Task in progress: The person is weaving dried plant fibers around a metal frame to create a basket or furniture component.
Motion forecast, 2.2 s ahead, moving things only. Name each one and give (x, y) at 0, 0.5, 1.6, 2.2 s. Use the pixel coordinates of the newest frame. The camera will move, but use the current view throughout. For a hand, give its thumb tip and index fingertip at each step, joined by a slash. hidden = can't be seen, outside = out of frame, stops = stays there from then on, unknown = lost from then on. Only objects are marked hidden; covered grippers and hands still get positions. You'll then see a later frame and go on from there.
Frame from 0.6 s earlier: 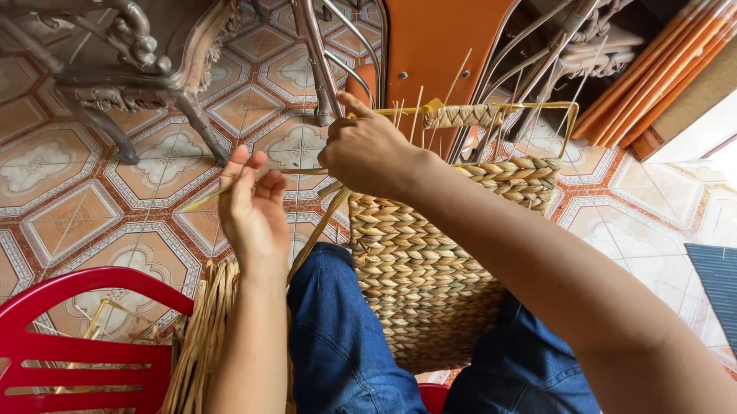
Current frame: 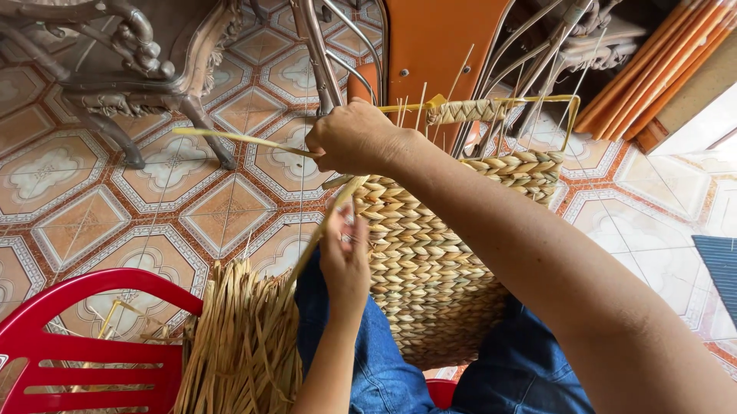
woven fiber panel on yellow metal frame: (447, 241) (452, 237) stops
thin pale dried fiber strand: (245, 138) (245, 132) (288, 161) (284, 159)
long tan dried fiber strand: (311, 244) (253, 223) hidden hidden
left hand: (361, 223)/(343, 200) (343, 184)/(351, 178) (361, 161)/(378, 159) (363, 166)/(370, 153)
right hand: (321, 162)/(332, 161) (320, 158)/(334, 156) (392, 164)/(396, 139) (396, 174)/(396, 137)

